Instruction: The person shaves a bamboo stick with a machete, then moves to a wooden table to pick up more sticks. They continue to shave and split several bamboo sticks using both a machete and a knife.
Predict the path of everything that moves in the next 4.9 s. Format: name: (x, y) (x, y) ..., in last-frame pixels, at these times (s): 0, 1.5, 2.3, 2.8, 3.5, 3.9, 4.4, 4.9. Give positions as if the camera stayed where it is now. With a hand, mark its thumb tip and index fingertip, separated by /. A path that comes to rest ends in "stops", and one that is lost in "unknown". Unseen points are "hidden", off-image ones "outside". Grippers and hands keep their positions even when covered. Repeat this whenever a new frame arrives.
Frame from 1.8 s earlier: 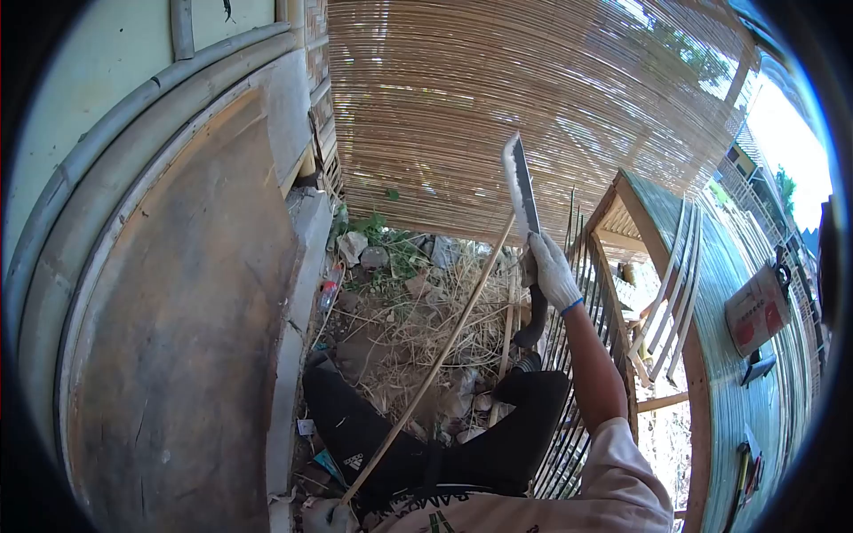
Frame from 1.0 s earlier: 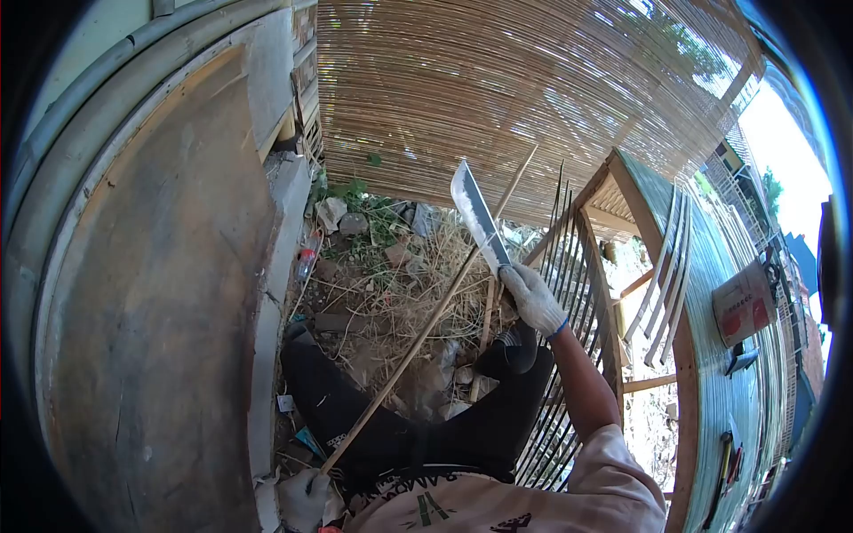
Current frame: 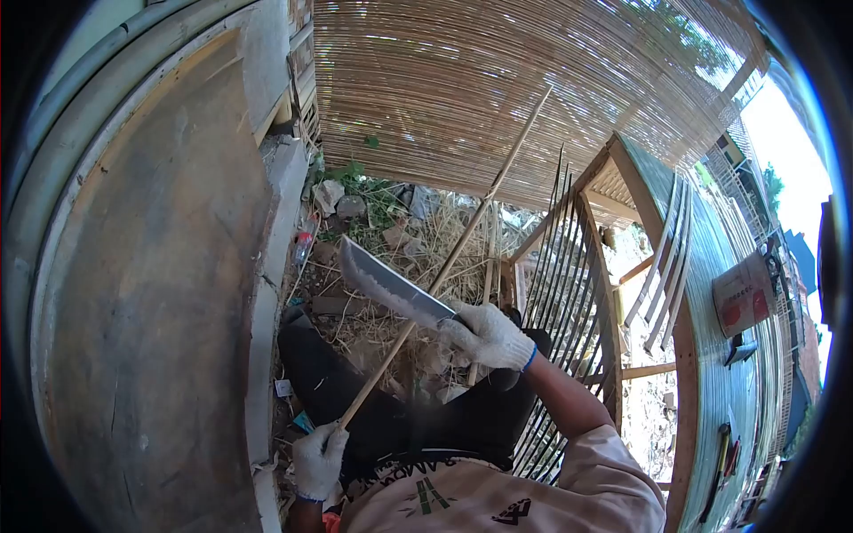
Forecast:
machete with dark curved handle: (413, 301) (383, 330) (399, 311) (462, 279) (452, 287) (444, 290) (458, 286) (488, 284)
long thin bamboo stick: (450, 260) (441, 235) (432, 251) (444, 265) (445, 260) (426, 308) (426, 337) (434, 358)
thin curved bamboo shaving: hidden hidden hidden hidden hidden (326, 346) (316, 375) (186, 417)
left hand: (343, 434)/(337, 431) (365, 401)/(372, 406) (383, 390)/(388, 400) (387, 388)/(400, 410) (403, 370)/(403, 367) (376, 378)/(385, 381) (327, 382)/(335, 390) (199, 430)/(205, 422)
right hand: (445, 329)/(453, 329) (418, 356)/(430, 352) (423, 340)/(432, 348) (454, 312)/(450, 293) (426, 319)/(428, 329) (415, 327)/(419, 324) (427, 320)/(430, 319) (458, 310)/(461, 305)

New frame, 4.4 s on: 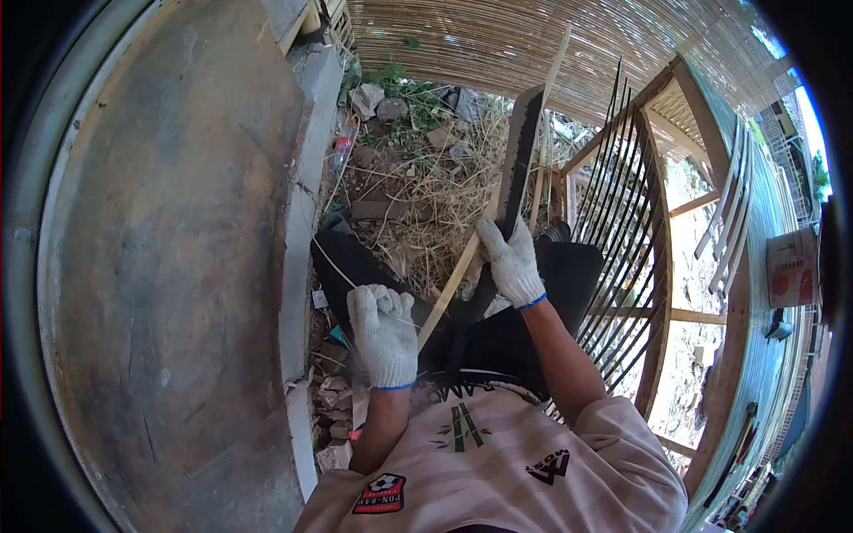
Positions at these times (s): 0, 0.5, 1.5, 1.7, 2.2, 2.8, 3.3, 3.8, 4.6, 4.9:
machete with dark curved handle: (514, 184) (545, 187) (565, 184) (566, 190) (561, 180) (443, 236) (421, 262) (430, 249) (508, 149) (519, 114)
long thin bamboo stick: (476, 240) (482, 266) (509, 245) (513, 244) (510, 232) (465, 218) (459, 226) (465, 240) (490, 240) (494, 220)
thin curved bamboo shaving: (349, 282) (197, 345) hidden hidden hidden hidden hidden hidden hidden hidden
left hand: (361, 291)/(370, 300) (211, 359)/(218, 348) (450, 236)/(438, 256) (384, 170)/(364, 160) (474, 279)/(490, 293) (442, 277)/(448, 289) (437, 288)/(441, 296) (441, 306)/(444, 306) (444, 336)/(451, 319) (434, 337)/(445, 314)
right hand: (478, 221)/(481, 219) (511, 213)/(514, 208) (529, 213)/(522, 218) (527, 221)/(523, 225) (519, 213)/(516, 218) (475, 284)/(477, 259) (463, 299)/(455, 254) (468, 291)/(461, 251) (535, 194)/(532, 159) (548, 160)/(545, 128)

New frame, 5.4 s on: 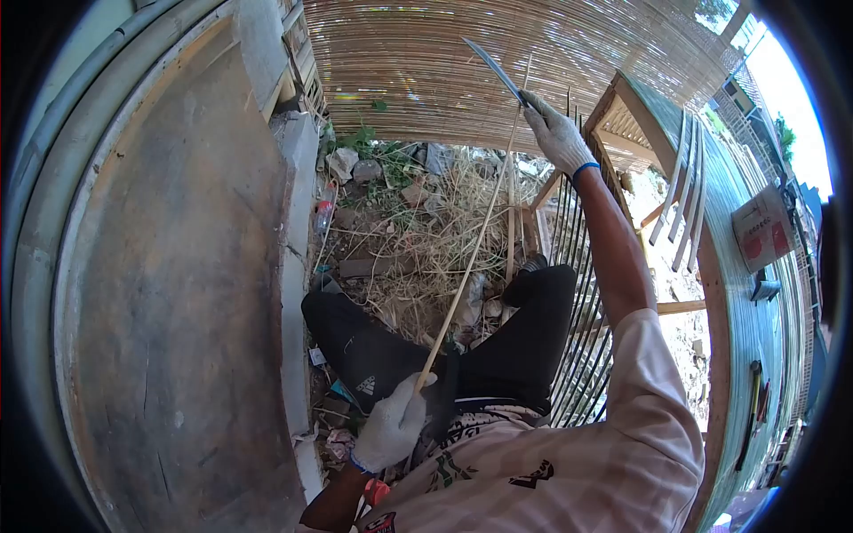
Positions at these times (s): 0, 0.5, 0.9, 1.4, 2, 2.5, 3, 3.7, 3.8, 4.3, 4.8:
machete with dark curved handle: (508, 83) (450, 107) (363, 254) (411, 181) (444, 158) (499, 118) (441, 187) (486, 141) (451, 193) (427, 218) (452, 176)
long thin bamboo stick: (477, 247) (385, 243) (392, 224) (412, 245) (429, 247) (441, 262) (436, 252) (438, 263) stops
left hand: (419, 400)/(428, 376) (384, 318)/(388, 296) (380, 290)/(377, 273) (378, 341)/(374, 321) (373, 375)/(377, 354) (361, 427)/(360, 407) (370, 405)/(363, 381) (371, 410)/(367, 388) (385, 379)/(381, 356) (388, 367)/(384, 347) (372, 396)/(370, 375)
right hand: (528, 110)/(527, 90) (470, 155)/(469, 135) (404, 277)/(389, 240) (442, 219)/(435, 185) (474, 192)/(469, 158) (520, 153)/(523, 132) (481, 223)/(473, 184) (511, 181)/(521, 147) (483, 227)/(481, 183) (463, 254)/(456, 216) (486, 214)/(481, 181)

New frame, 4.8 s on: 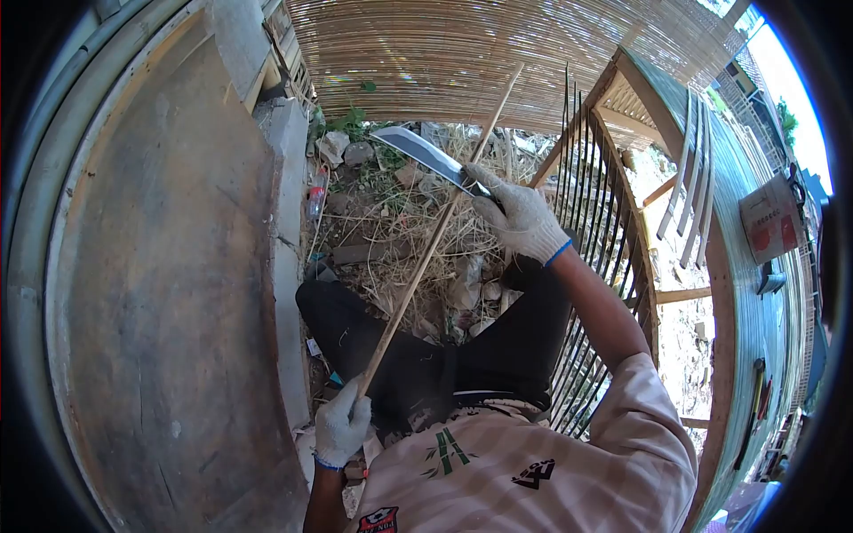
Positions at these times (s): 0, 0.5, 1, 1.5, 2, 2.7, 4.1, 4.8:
machete with dark curved handle: (440, 163) (461, 133) (535, 87) (411, 200) (477, 126) (413, 263) (441, 195) (383, 287)
long thin bamboo stick: (426, 256) (427, 258) (385, 260) (414, 261) (428, 281) (209, 105) (406, 308) (404, 316)
left hand: (364, 397)/(361, 375) (350, 423)/(345, 404) (326, 444)/(325, 428) (353, 426)/(357, 413) (346, 441)/(352, 428) (285, 240)/(293, 218) (387, 363)/(397, 362) (406, 346)/(403, 325)
right hand: (477, 203)/(472, 166) (491, 168)/(485, 138) (544, 116)/(553, 100) (453, 232)/(441, 192) (501, 158)/(502, 133) (432, 282)/(402, 297) (423, 234)/(431, 236) (424, 314)/(413, 280)

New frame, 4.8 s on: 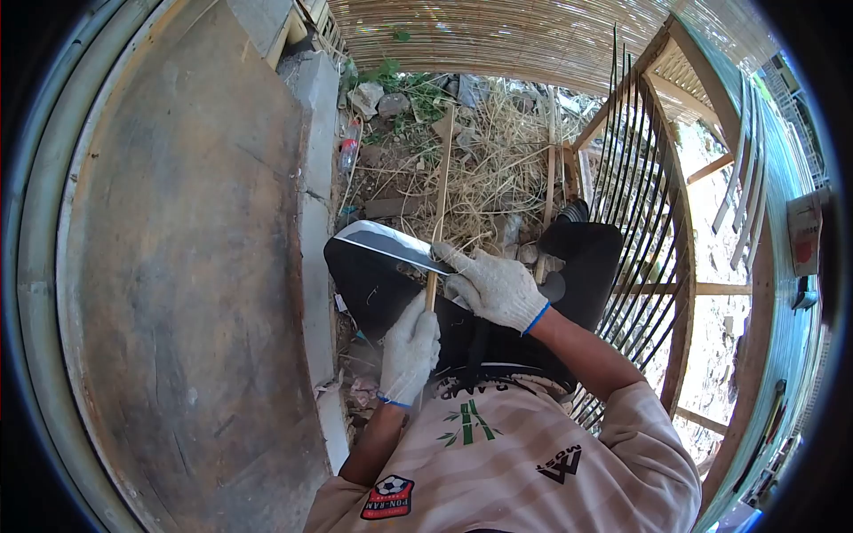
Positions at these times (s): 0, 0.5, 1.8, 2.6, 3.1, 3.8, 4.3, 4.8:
machete with dark curved handle: (411, 251) (456, 184) (402, 264) (530, 103) (399, 295) (537, 140) hidden hidden
long thin bamboo stick: (432, 282) (449, 289) (426, 296) (444, 314) (434, 282) (413, 299) (186, 12) outside
left hand: (432, 316)/(431, 292) (432, 362)/(433, 336) (418, 336)/(428, 317) (404, 404)/(421, 383) (414, 354)/(432, 331) (396, 364)/(419, 345) (252, 182)/(281, 158) (298, 1)/outside
right hand: (453, 283)/(444, 245) (489, 222)/(485, 189) (448, 292)/(437, 252) (548, 138)/(554, 119) (455, 321)/(435, 277) (537, 176)/(534, 176) (482, 291)/(482, 286) (487, 277)/(481, 280)

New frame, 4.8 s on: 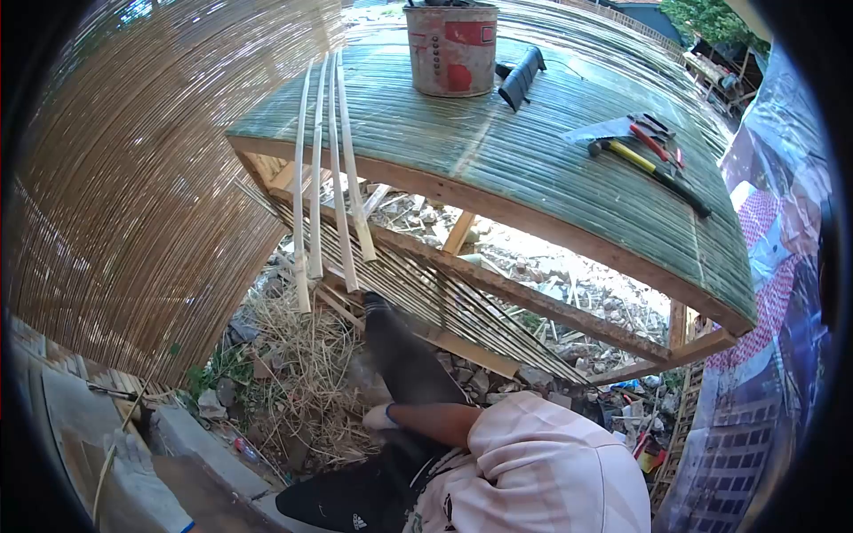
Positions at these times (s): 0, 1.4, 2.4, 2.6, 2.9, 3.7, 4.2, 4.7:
machete with dark curved handle: hidden (300, 253) (358, 117) (349, 122) (341, 125) (339, 115) (325, 160) (285, 401)
long thin bamboo stick: (111, 450) (261, 263) (301, 180) (301, 180) (311, 171) (301, 168) stops
bunch of flat bamboo strips: (328, 173) (328, 173) (346, 163) (341, 163) (322, 161) stops
left hand: (114, 458)/(111, 437) (249, 314)/(235, 264) (324, 228)/(337, 211) (313, 205)/(323, 199) (347, 209)/(359, 188) (292, 223)/(327, 210) (327, 451)/(338, 449) (318, 453)/(337, 442)
right hand: (367, 429)/(371, 431) (277, 363)/(306, 331) (382, 144)/(397, 135) (369, 153)/(382, 138) (358, 151)/(366, 131) (357, 127)/(360, 110) (350, 248)/(353, 211) (292, 413)/(292, 419)

